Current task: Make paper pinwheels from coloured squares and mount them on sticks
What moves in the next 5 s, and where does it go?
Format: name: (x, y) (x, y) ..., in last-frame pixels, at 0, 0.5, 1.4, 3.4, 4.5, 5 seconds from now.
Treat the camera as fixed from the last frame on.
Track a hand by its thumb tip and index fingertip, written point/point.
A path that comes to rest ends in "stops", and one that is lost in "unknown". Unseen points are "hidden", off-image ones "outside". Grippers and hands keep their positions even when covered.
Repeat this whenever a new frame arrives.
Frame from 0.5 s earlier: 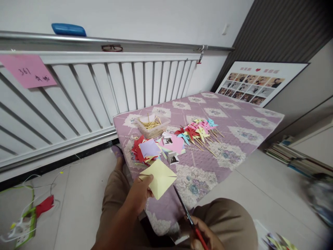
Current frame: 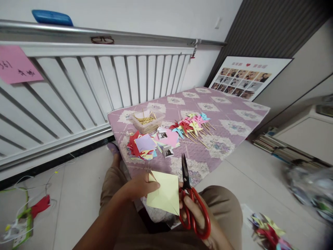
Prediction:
pale yellow paper square: (164, 192) (170, 181) (169, 180) (156, 166) stops
red-handled scissors: (189, 197) (189, 191) (188, 188) hidden hidden hidden
left hand: (159, 188)/(163, 190) (157, 178)/(165, 177) (166, 181)/(168, 178) (155, 167)/(156, 165) (155, 168)/(157, 165) (154, 167)/(155, 163)
right hand: (183, 195)/(178, 189) (175, 185)/(175, 181) (174, 186)/(180, 180) unknown

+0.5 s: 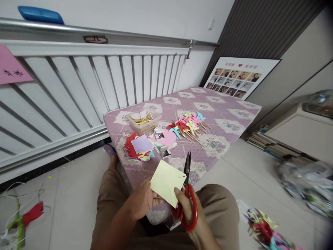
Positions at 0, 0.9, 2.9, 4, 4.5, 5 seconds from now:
pale yellow paper square: (168, 183) (167, 181) (153, 168) (153, 167) (153, 167) (151, 173)
left hand: (155, 179)/(162, 178) (164, 182)/(166, 179) (152, 169)/(153, 167) (152, 169)/(154, 166) (151, 168)/(152, 164) (147, 174)/(149, 174)

